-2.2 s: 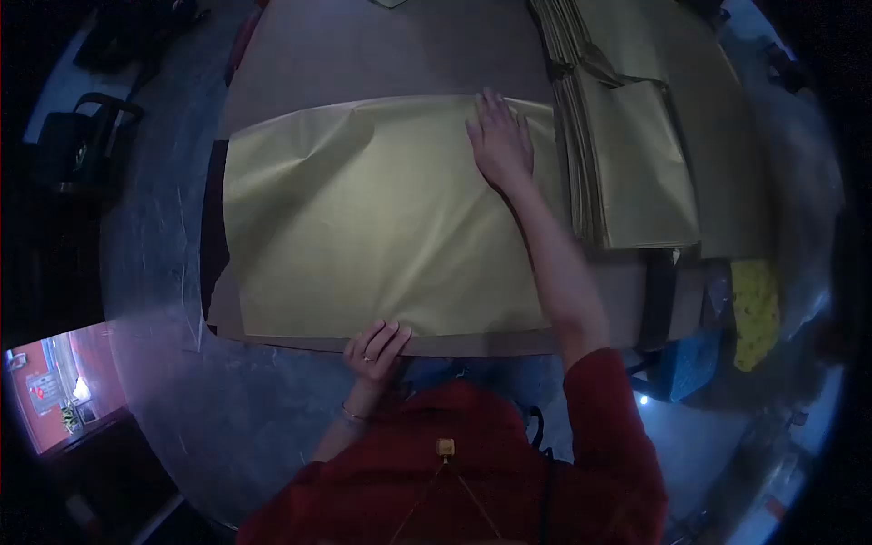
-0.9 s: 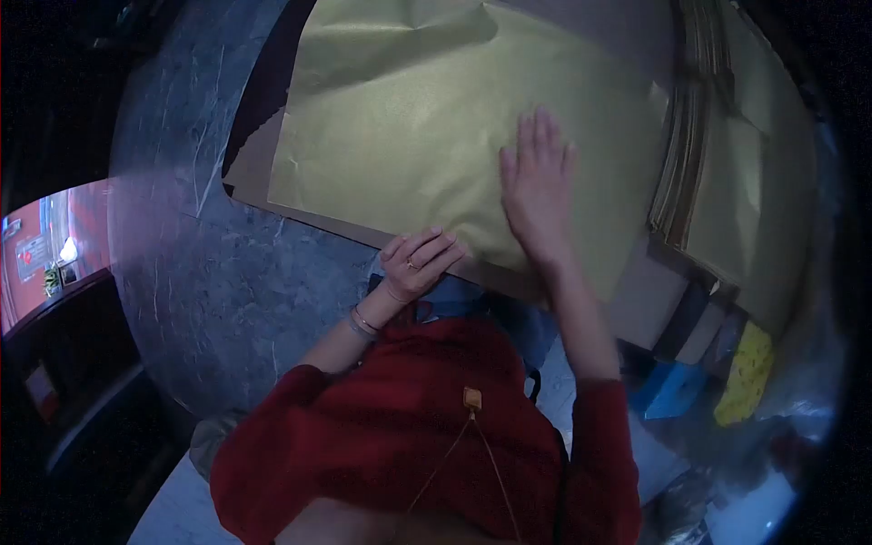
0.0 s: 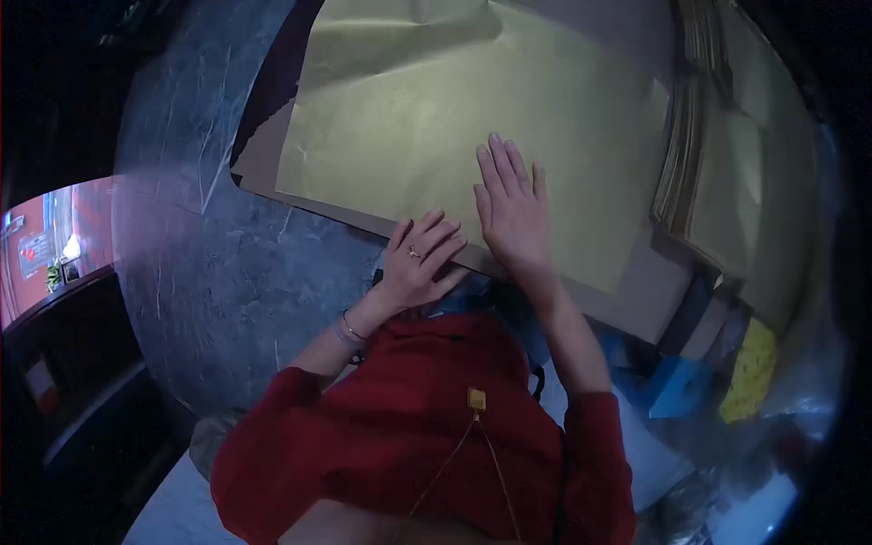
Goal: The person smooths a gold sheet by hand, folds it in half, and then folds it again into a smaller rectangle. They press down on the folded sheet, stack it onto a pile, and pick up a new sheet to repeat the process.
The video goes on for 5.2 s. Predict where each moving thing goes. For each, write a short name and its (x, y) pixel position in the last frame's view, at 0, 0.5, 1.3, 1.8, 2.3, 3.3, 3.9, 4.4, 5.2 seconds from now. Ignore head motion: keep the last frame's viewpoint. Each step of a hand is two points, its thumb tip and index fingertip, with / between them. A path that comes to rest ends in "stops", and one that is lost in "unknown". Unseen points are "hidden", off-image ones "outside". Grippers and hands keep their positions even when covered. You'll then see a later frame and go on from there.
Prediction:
left hand: (454, 260)/(465, 239) (522, 142)/(530, 109) (531, 48)/(511, 13) (469, 29)/outside (445, 12)/outside outside outside outside outside

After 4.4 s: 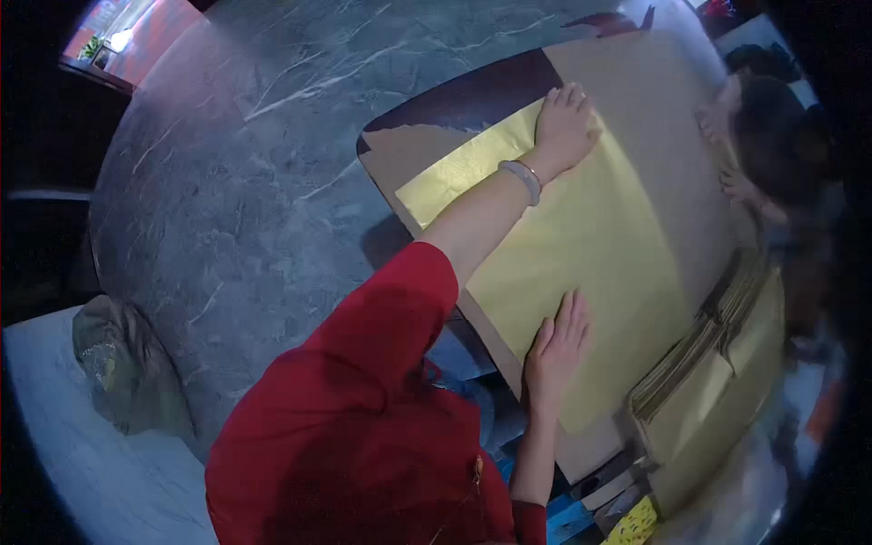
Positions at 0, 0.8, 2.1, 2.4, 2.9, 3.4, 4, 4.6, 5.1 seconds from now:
left hand: (598, 131)/(585, 96) (597, 129)/(592, 98) (585, 113)/(578, 81) (592, 122)/(583, 88) (598, 130)/(589, 96) (599, 130)/(590, 97) (581, 126)/(555, 87) (662, 240)/(673, 207) (610, 128)/(600, 95)
right hand: (551, 320)/(571, 293) (604, 146)/(620, 134) (665, 260)/(681, 254) (675, 267)/(690, 257) (686, 281)/(700, 278) (672, 293)/(687, 294) (686, 287)/(697, 289) (672, 265)/(694, 266) (678, 296)/(693, 296)

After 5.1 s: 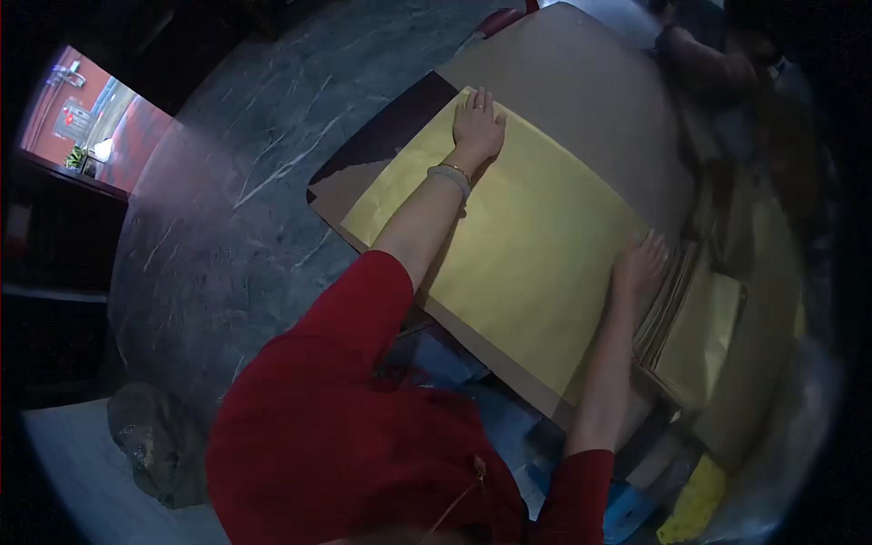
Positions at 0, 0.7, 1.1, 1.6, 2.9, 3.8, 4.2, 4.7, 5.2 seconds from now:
gold paper sheet: (507, 238) (507, 238) (507, 238) (507, 238) (501, 231) (622, 44) (615, 39) outside (654, 10)
left hand: (503, 114)/(487, 91) (473, 131)/(441, 106) (446, 179)/(414, 145) (429, 233)/(443, 202) (599, 188)/(604, 171) unknown
right hand: (636, 236)/(656, 231) (658, 237)/(676, 234) unknown

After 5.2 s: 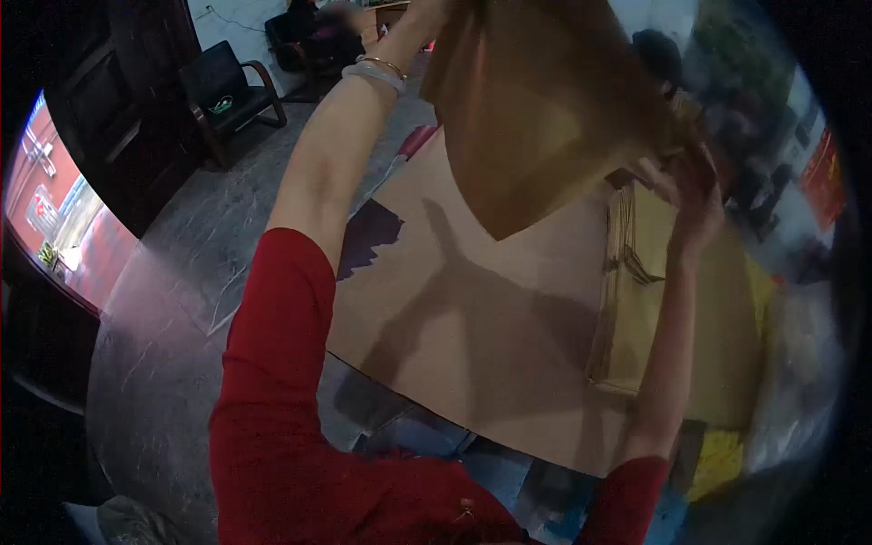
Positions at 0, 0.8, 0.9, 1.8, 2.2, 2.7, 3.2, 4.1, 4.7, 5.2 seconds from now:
gold paper sheet: (538, 95) (482, 325) (481, 328) (469, 345) (479, 300) (477, 296) (468, 323) stops
left hand: outside (391, 302)/(410, 299) (387, 302)/(412, 296) (368, 350)/(398, 341) (397, 313)/(384, 323) (397, 300)/(380, 316) (386, 341)/(376, 355) stops
right hand: (696, 169)/(698, 147) (540, 438)/(530, 421) (540, 442)/(528, 419) (533, 429)/(529, 416) (562, 311)/(565, 321) (555, 296)/(562, 306) (554, 321)/(560, 332) (547, 309)/(557, 327) stops

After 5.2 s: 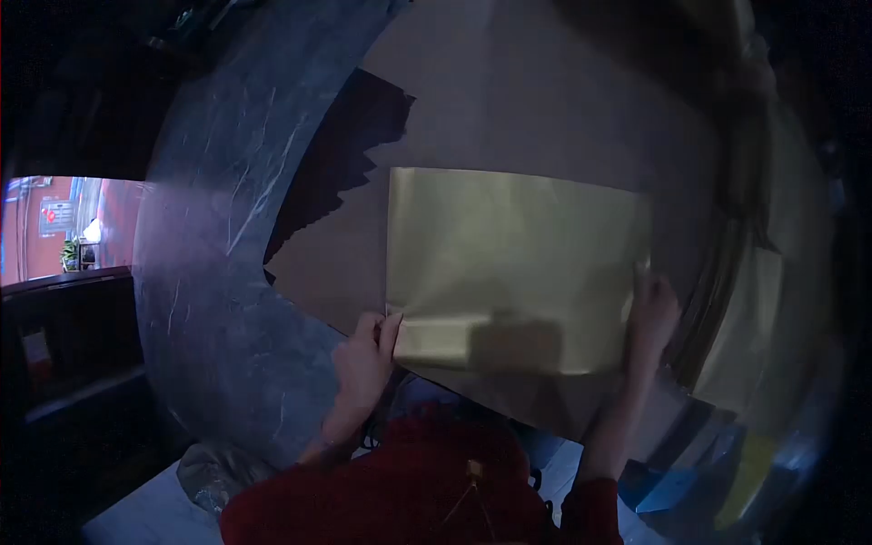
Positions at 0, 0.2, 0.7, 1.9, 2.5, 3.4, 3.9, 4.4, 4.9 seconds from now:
left hand: (397, 320)/(381, 327) (395, 320)/(379, 328) (395, 319)/(377, 328) (392, 319)/(448, 215) stops

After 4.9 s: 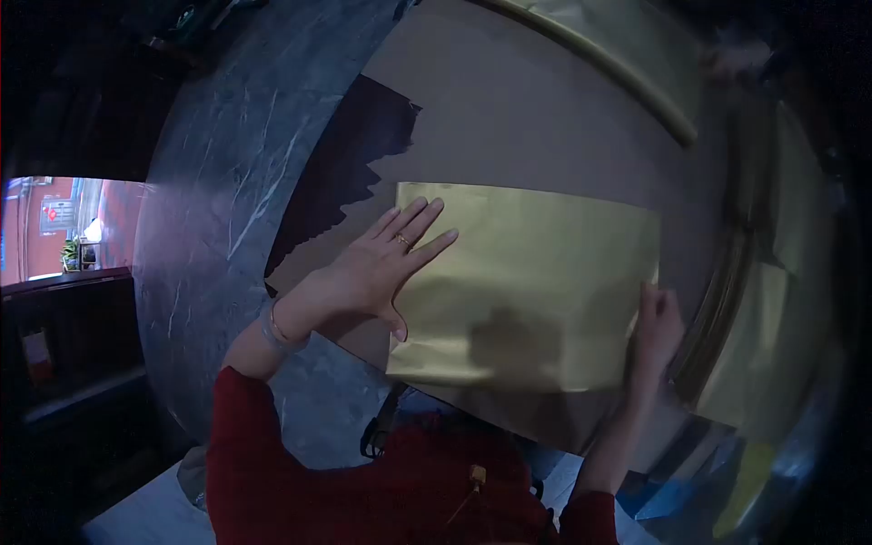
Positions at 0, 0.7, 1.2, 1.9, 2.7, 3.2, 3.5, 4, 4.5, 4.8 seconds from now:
right hand: (647, 284)/(654, 307) (647, 284)/(654, 304) (647, 284)/(653, 303) (644, 283)/(648, 307) (645, 286)/(651, 306) (638, 282)/(644, 302) (640, 280)/(652, 287) (634, 281)/(651, 275) (639, 285)/(661, 271) (444, 253)/(442, 230)

